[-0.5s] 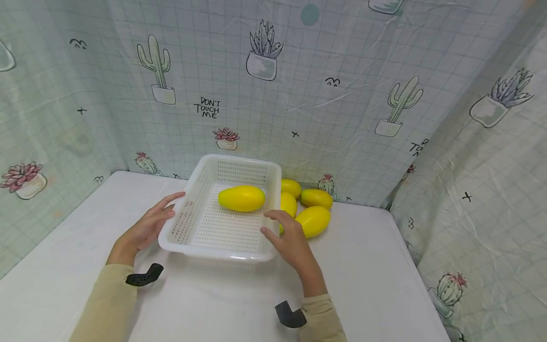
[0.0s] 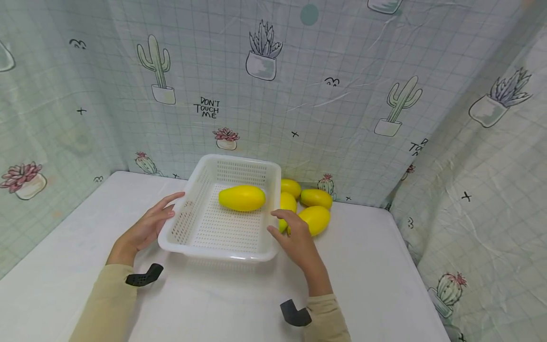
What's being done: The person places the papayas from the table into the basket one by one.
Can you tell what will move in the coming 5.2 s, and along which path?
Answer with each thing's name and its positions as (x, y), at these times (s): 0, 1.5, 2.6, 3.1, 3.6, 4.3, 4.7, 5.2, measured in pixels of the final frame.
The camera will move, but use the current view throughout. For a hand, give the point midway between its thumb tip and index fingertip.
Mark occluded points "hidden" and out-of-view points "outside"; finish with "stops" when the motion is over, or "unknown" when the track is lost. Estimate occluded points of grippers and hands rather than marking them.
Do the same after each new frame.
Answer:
right hand: (268, 222) (294, 217) (302, 219) (305, 220) stops

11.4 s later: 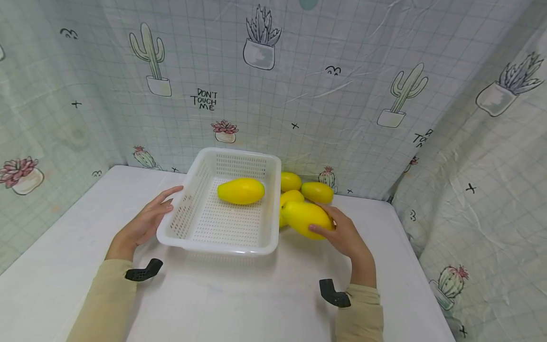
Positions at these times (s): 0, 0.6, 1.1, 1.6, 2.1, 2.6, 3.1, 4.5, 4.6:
yellow papaya: (308, 219) (303, 220) (298, 219) (294, 218) (290, 215) (287, 216) (285, 215) (276, 211) (275, 211)
right hand: (311, 215) (306, 214) (301, 215) (298, 214) (294, 210) (293, 212) (292, 212) (284, 214) (283, 214)

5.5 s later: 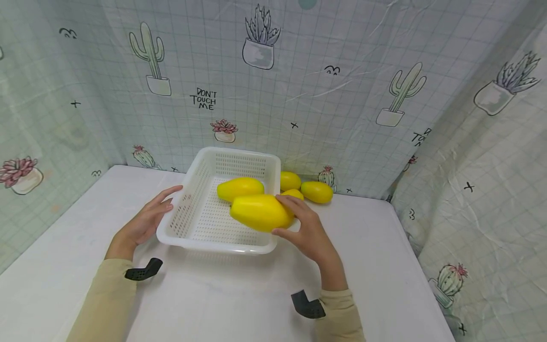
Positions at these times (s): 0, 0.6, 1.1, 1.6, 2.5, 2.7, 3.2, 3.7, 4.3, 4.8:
yellow papaya: (262, 213) (256, 215) (250, 217) (246, 219) (236, 224) stops
right hand: (272, 215) (264, 217) (259, 219) (255, 222) (244, 225) (242, 225) (242, 223) (240, 223) stops

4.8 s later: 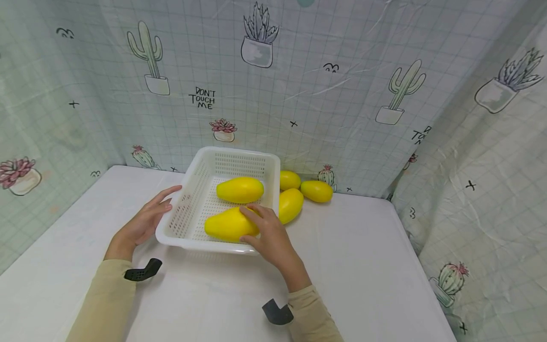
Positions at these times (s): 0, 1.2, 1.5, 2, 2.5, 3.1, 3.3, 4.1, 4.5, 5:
yellow papaya: (233, 224) (237, 229) (237, 229) (237, 229) (227, 228) (211, 229) stops
right hand: (237, 225) (236, 227) (237, 227) (237, 227) (238, 224) (246, 215) (250, 213) (266, 210) (274, 209) (282, 207)

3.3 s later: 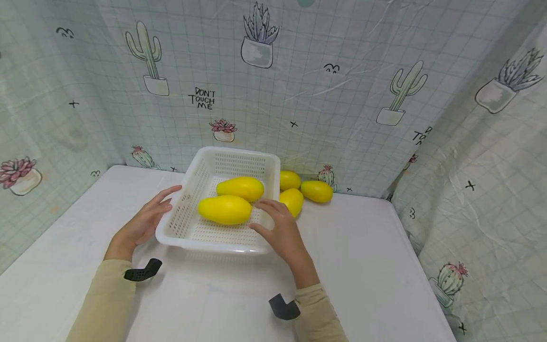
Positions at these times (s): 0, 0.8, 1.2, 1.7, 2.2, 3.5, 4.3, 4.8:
right hand: (250, 216) (266, 212) (274, 211) (282, 209) (285, 208) stops

